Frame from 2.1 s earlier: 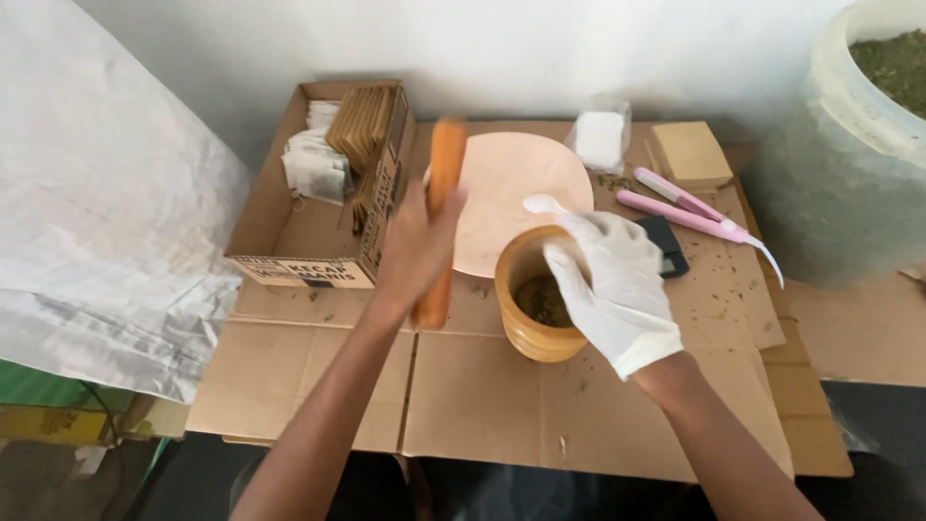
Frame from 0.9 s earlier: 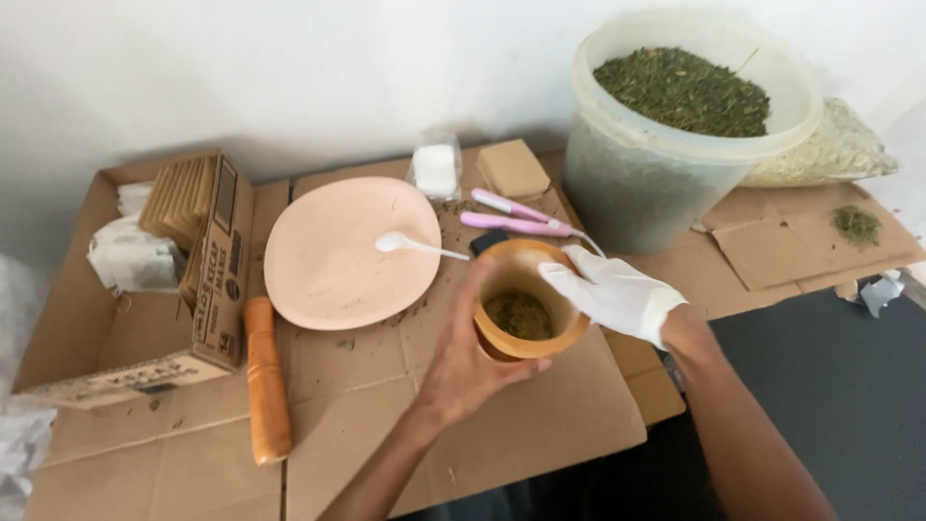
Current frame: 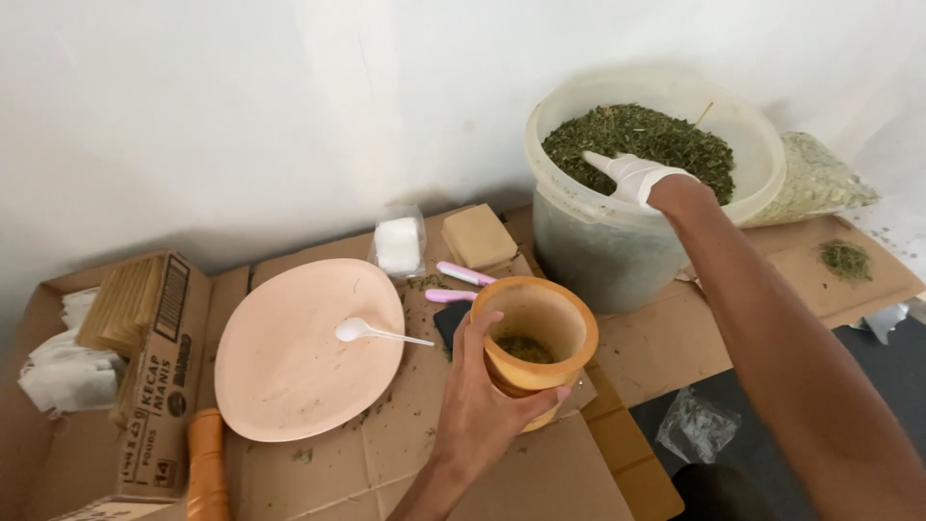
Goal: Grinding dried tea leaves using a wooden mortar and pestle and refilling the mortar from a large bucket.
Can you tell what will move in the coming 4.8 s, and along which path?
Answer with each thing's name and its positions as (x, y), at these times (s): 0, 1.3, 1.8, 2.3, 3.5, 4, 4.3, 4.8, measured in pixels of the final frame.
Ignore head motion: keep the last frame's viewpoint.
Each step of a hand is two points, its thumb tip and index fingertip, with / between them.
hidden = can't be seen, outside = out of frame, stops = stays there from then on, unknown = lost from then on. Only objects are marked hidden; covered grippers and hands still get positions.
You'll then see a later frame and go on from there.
wooden mortar: (532, 347) (548, 346) (545, 346) (544, 342) (547, 348) (551, 348) (543, 351) (549, 344)
left hand: (565, 393)/(503, 315) (591, 386)/(493, 268) (587, 392)/(498, 278) (585, 387)/(501, 275) (589, 390)/(512, 281) stops
right hand: (609, 203)/(582, 160) (555, 283)/(536, 271) (574, 157)/(567, 169) (601, 183)/(558, 171) (615, 140)/(608, 122) (544, 307)/(531, 298) (553, 338)/(507, 333) (612, 198)/(577, 173)

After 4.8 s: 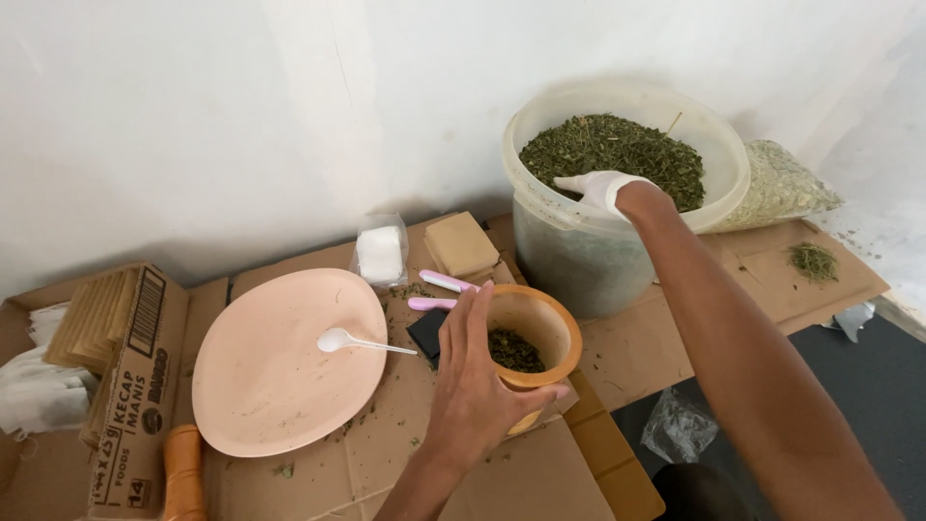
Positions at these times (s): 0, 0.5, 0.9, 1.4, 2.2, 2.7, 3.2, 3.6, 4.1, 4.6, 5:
right hand: (587, 205)/(553, 181) (583, 174)/(580, 162) (579, 144)/(570, 133) (530, 348)/(496, 331) (514, 370)/(509, 377) (518, 236)/(497, 244) (587, 207)/(566, 197) (581, 154)/(583, 141) (536, 264)/(512, 255) (515, 239)/(518, 259) (595, 210)/(573, 213)

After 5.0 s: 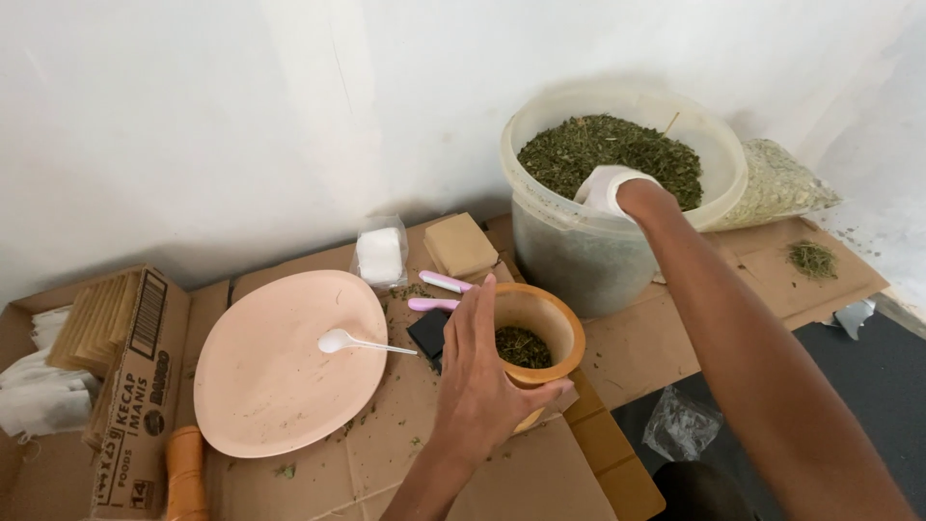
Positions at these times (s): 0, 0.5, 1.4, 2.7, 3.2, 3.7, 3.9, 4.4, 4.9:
wooden pestle: (187, 485) (187, 485) (187, 485) (187, 485) (187, 485) (187, 485) (187, 485) (187, 485) (211, 517)
wooden mortar: (530, 347) (529, 348) (531, 350) (528, 347) (529, 349) (384, 454) (367, 464) (352, 475) (346, 483)
left hand: (568, 387)/(492, 279) (568, 387)/(492, 277) (569, 394)/(488, 283) (568, 397)/(482, 291) (561, 413)/(480, 300) outside/(310, 394) outside/(294, 416) outside/(279, 417) (237, 501)/(187, 484)
right hand: (594, 208)/(572, 211) (586, 182)/(579, 178) (528, 300)/(512, 288) (540, 254)/(518, 238) (553, 331)/(566, 320) (421, 423)/(454, 425) (378, 438)/(369, 395) (363, 503)/(358, 493) (338, 459)/(335, 449)

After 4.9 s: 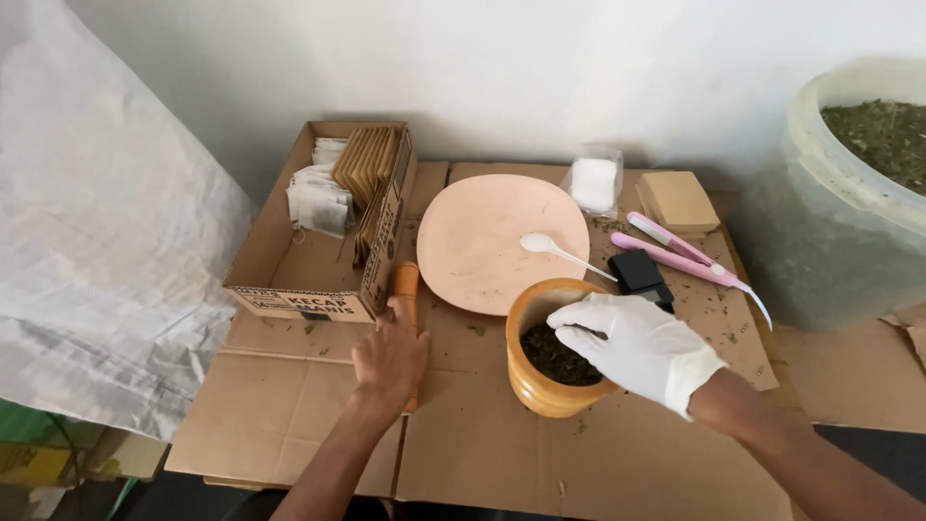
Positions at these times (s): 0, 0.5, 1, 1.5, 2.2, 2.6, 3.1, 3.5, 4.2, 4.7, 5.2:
wooden pestle: (405, 336) (474, 258) (675, 262) (601, 300) (612, 275) (628, 274) (592, 293) (590, 288) (598, 303) (594, 292) (604, 293)
left hand: (428, 333)/(394, 304) (486, 281)/(478, 225) (585, 340)/(552, 264) (597, 398)/(558, 271) (592, 397)/(545, 267) (588, 394)/(543, 269) (592, 392)/(545, 269) (590, 389)/(543, 271) stops
right hand: (568, 327)/(550, 321) (538, 277)/(543, 227) (674, 212)/(667, 199) (606, 239)/(605, 269) (674, 190)/(619, 247) (685, 199)/(637, 249) (584, 224)/(575, 278) (619, 222)/(590, 280) (614, 256)/(589, 313) (617, 236)/(588, 295) (594, 236)/(590, 292)

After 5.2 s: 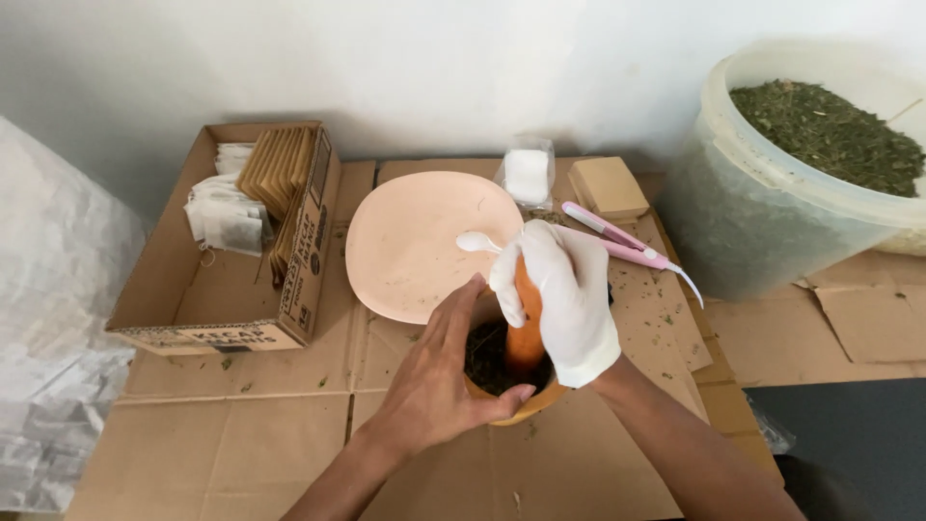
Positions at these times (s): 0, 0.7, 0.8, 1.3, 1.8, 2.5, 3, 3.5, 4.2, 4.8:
wooden pestle: (530, 308) (513, 300) (517, 303) (512, 308) (503, 313) (541, 313) (530, 314) (545, 321) (535, 314) (516, 317)
left hand: (530, 391)/(480, 276) (530, 392)/(486, 279) (531, 393)/(479, 275) (531, 395)/(480, 276) (532, 395)/(484, 279) (531, 399)/(481, 277) (533, 400)/(482, 277) (533, 398)/(484, 277) (530, 400)/(493, 274) (532, 401)/(519, 284)
right hand: (518, 242)/(519, 302) (513, 230)/(508, 293) (525, 221)/(510, 292) (522, 227)/(514, 300) (487, 241)/(488, 307) (557, 220)/(554, 281) (533, 239)/(527, 297) (548, 229)/(548, 313) (579, 240)/(623, 270) (514, 242)/(510, 309)

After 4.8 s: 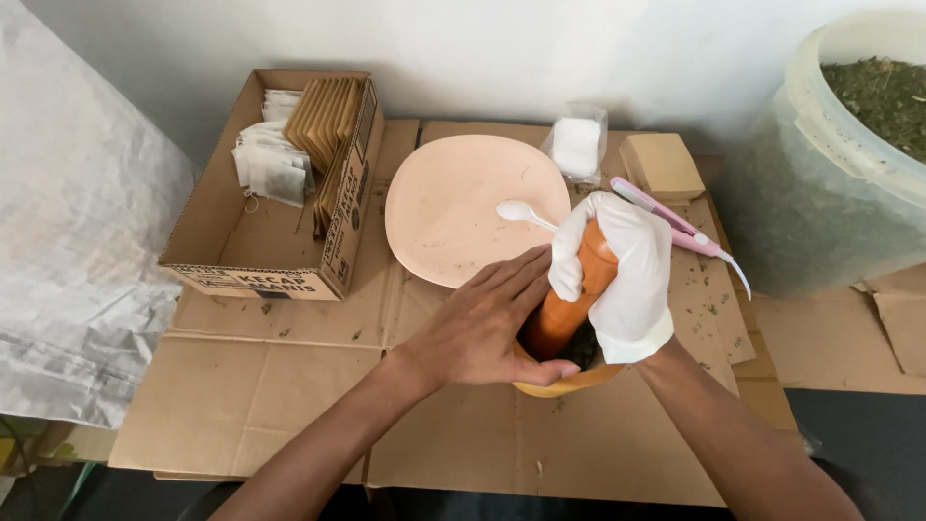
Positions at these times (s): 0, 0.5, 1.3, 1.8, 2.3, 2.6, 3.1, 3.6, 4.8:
wooden pestle: (576, 289) (586, 277) (585, 285) (569, 290) (555, 284) (587, 299) (623, 276) (579, 293) (576, 296)
left hand: (573, 376)/(569, 258) (575, 395)/(549, 248) (584, 397)/(549, 247) (569, 407)/(546, 250) (564, 407)/(544, 255) (564, 406)/(541, 238) stops
right hand: (583, 211)/(569, 280) (641, 183)/(616, 221) (629, 202)/(596, 267) (583, 212)/(567, 265) (567, 186)/(549, 249) (608, 216)/(593, 287) (640, 269)/(603, 279) (601, 189)/(585, 243) (604, 294)/(579, 296)

